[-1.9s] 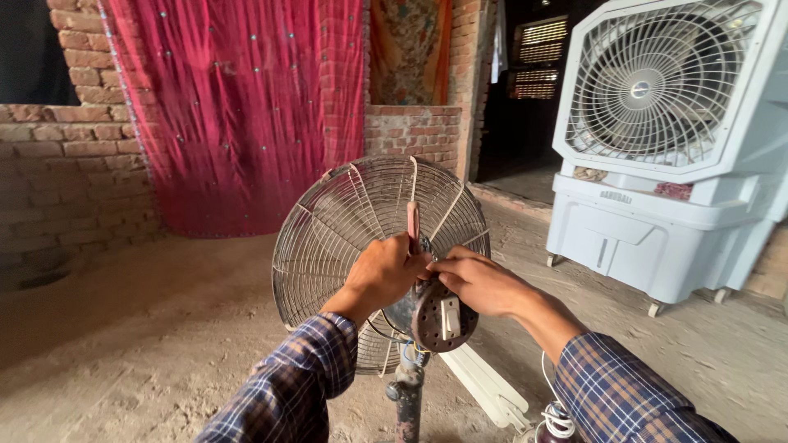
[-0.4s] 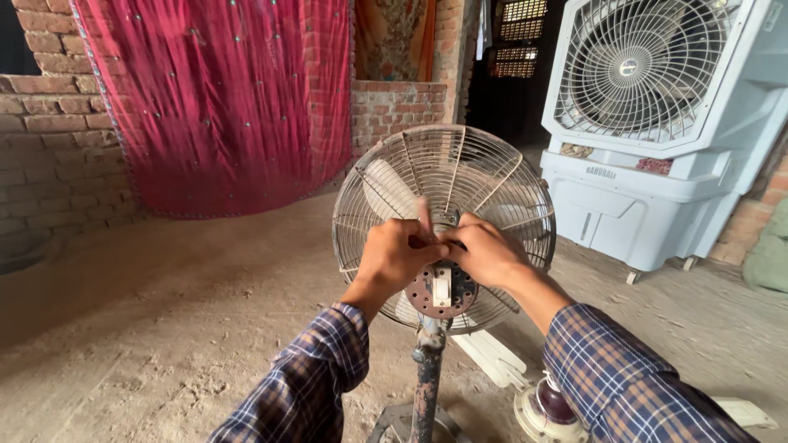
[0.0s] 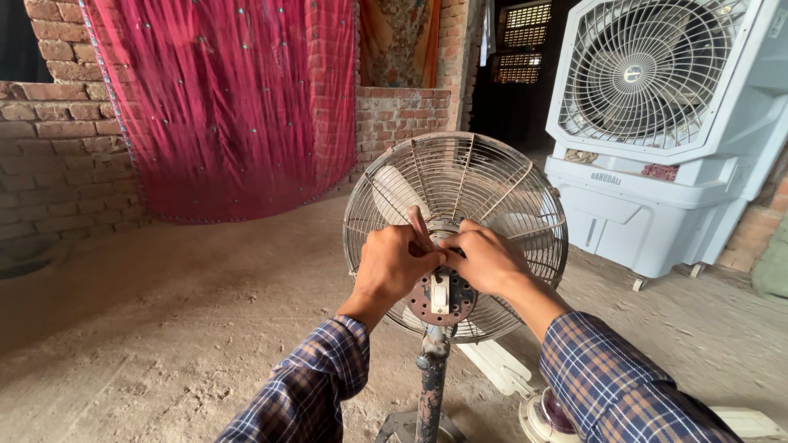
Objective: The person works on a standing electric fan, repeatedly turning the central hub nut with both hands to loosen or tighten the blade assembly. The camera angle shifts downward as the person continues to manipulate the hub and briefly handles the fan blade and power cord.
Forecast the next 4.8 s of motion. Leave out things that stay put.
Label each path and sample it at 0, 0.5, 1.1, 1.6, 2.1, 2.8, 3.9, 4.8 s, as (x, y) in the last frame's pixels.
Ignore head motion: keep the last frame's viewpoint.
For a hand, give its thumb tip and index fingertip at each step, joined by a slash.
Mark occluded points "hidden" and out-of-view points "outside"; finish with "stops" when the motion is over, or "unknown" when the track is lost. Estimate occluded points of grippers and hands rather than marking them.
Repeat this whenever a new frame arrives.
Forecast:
screwdriver with pinkish handle: (420, 229) (424, 242) (406, 267) (401, 271) (405, 277) (411, 278) hidden hidden
left hand: (439, 258)/(427, 253) (441, 264)/(429, 258) (431, 278)/(414, 271) (424, 271)/(421, 278) (425, 276)/(420, 258) (430, 284)/(433, 264) (440, 265)/(409, 263) (428, 279)/(426, 265)
right hand: (441, 261)/(441, 249) (444, 258)/(440, 250) (426, 257)/(436, 253) (425, 256)/(436, 255) (429, 252)/(436, 251) (437, 249)/(440, 256) (436, 248)/(440, 259) (449, 248)/(443, 254)

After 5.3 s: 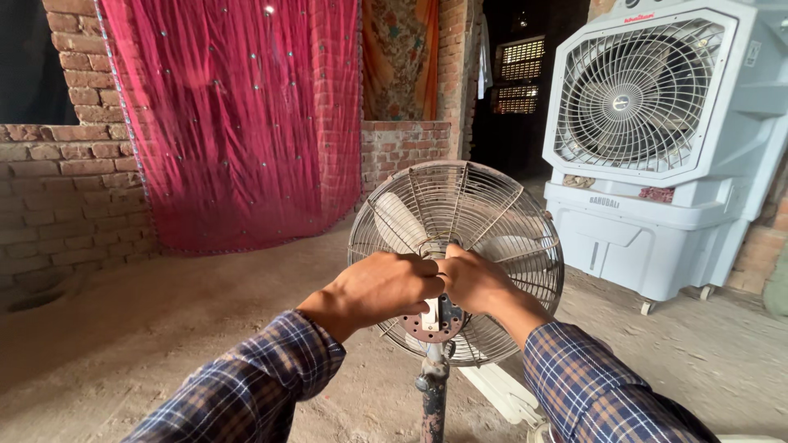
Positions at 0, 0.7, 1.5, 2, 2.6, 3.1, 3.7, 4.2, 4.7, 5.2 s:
left hand: (424, 296)/(438, 281) (424, 303)/(418, 287) (419, 298)/(423, 291) (419, 299)/(419, 291) (426, 293)/(425, 283) (435, 285)/(413, 282) (442, 272)/(420, 247) (448, 280)/(448, 262) (454, 282)/(456, 266) (449, 276)/(433, 259)
right hand: (460, 276)/(444, 289) (441, 277)/(446, 283) (445, 272)/(449, 284) (444, 279)/(454, 286) (437, 285)/(450, 290) (449, 289)/(432, 270) (450, 297)/(439, 283) (457, 290)/(443, 282) (453, 288)/(452, 288) (452, 287)/(439, 283)

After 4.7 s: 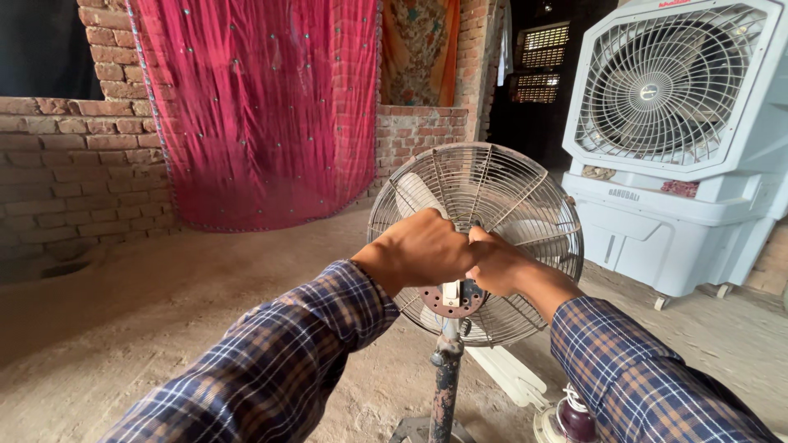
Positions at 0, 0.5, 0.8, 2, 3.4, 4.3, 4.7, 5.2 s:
left hand: (475, 260)/(477, 245) (469, 255)/(453, 238) (461, 246)/(451, 248) (459, 251)/(467, 234) (470, 274)/(442, 252) (464, 272)/(425, 260) (456, 263)/(443, 246) (474, 244)/(453, 240)
right hand: (471, 268)/(470, 268) (469, 268)/(456, 263) (472, 271)/(455, 256) (472, 267)/(451, 247) (458, 267)/(469, 250) (468, 271)/(469, 261) (466, 261)/(483, 273) (456, 254)/(450, 259)

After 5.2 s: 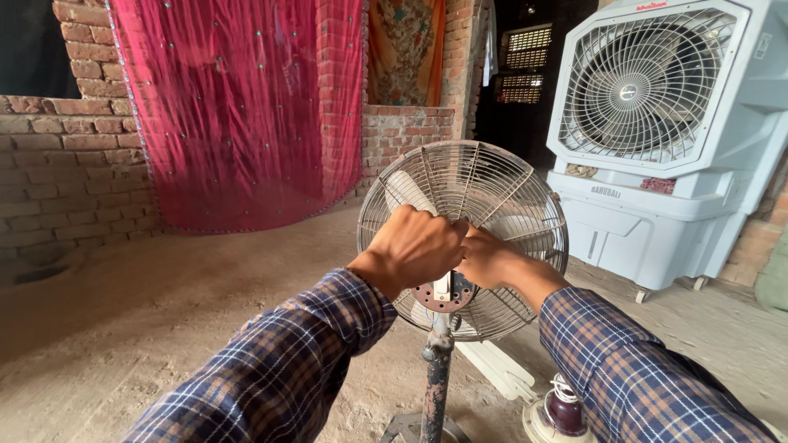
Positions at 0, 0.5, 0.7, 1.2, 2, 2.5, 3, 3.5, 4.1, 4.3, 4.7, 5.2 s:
left hand: (460, 241)/(439, 237) (479, 240)/(453, 226) (475, 239)/(447, 227) (452, 260)/(451, 236) (437, 262)/(444, 254) (434, 267)/(453, 257) (431, 269)/(441, 262) (437, 268)/(447, 257) (448, 259)/(445, 251) (456, 266)/(428, 246) (462, 256)/(435, 251) (453, 251)/(459, 234)
right hand: (442, 251)/(436, 257) (452, 260)/(462, 258) (442, 277)/(455, 255) (443, 271)/(438, 244) (466, 263)/(453, 259) (460, 256)/(451, 253) (462, 255)/(449, 253) (458, 251)/(452, 252) (464, 264)/(456, 259) (455, 266)/(447, 256) (442, 275)/(442, 253) (455, 275)/(454, 261)

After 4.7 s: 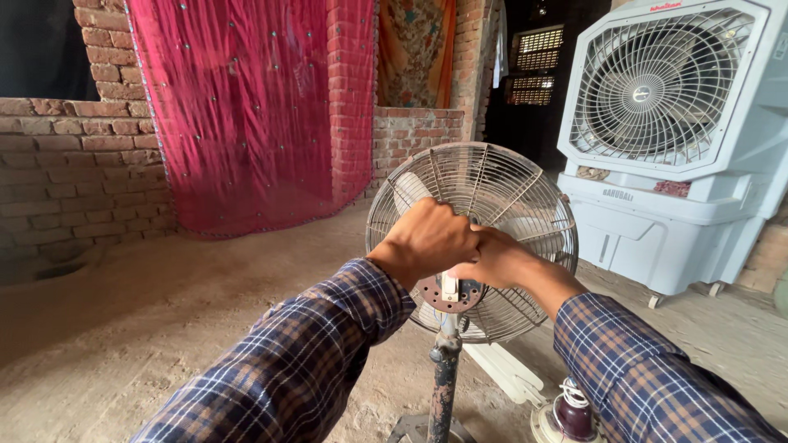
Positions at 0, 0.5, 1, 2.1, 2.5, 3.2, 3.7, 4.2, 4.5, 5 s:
left hand: (473, 254)/(446, 249) (464, 249)/(470, 232) (475, 252)/(453, 235) (451, 251)/(467, 246) (452, 258)/(462, 252) (458, 251)/(444, 251) (457, 250)/(422, 255) (469, 251)/(435, 249) (466, 241)/(442, 247) (455, 242)/(479, 222)
right hand: (452, 273)/(452, 251) (465, 273)/(464, 259) (461, 267)/(469, 266) (475, 255)/(475, 259) (480, 260)/(467, 247) (466, 259)/(459, 259) (467, 265)/(456, 251) (452, 265)/(449, 248) (444, 275)/(454, 256) (453, 267)/(447, 255)

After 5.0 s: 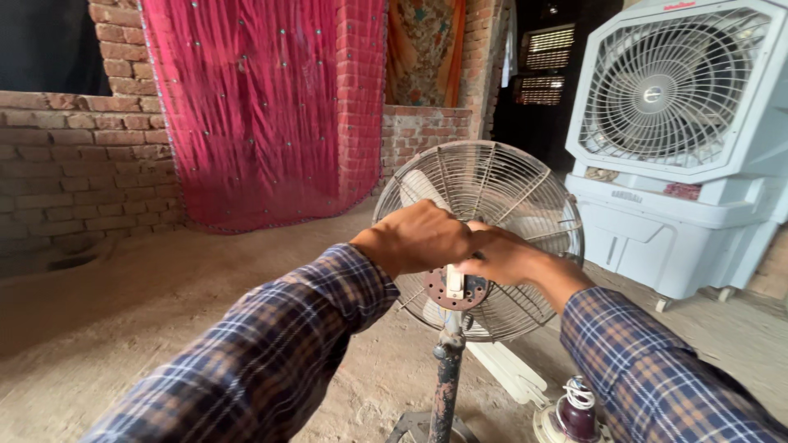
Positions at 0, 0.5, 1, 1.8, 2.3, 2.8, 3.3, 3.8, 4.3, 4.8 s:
left hand: (463, 243)/(488, 224) (484, 252)/(437, 246) (469, 241)/(464, 232) (457, 254)/(442, 244) (470, 260)/(432, 250) (478, 254)/(423, 244) (475, 255)/(435, 246) (476, 262)/(437, 248) (463, 252)/(448, 246) (472, 256)/(442, 256)
right hand: (461, 268)/(455, 256) (469, 273)/(463, 259) (480, 266)/(465, 251) (480, 267)/(467, 262) (477, 268)/(464, 256) (459, 272)/(461, 255) (470, 257)/(465, 253) (485, 263)/(455, 245) (483, 263)/(465, 250) (472, 255)/(463, 254)

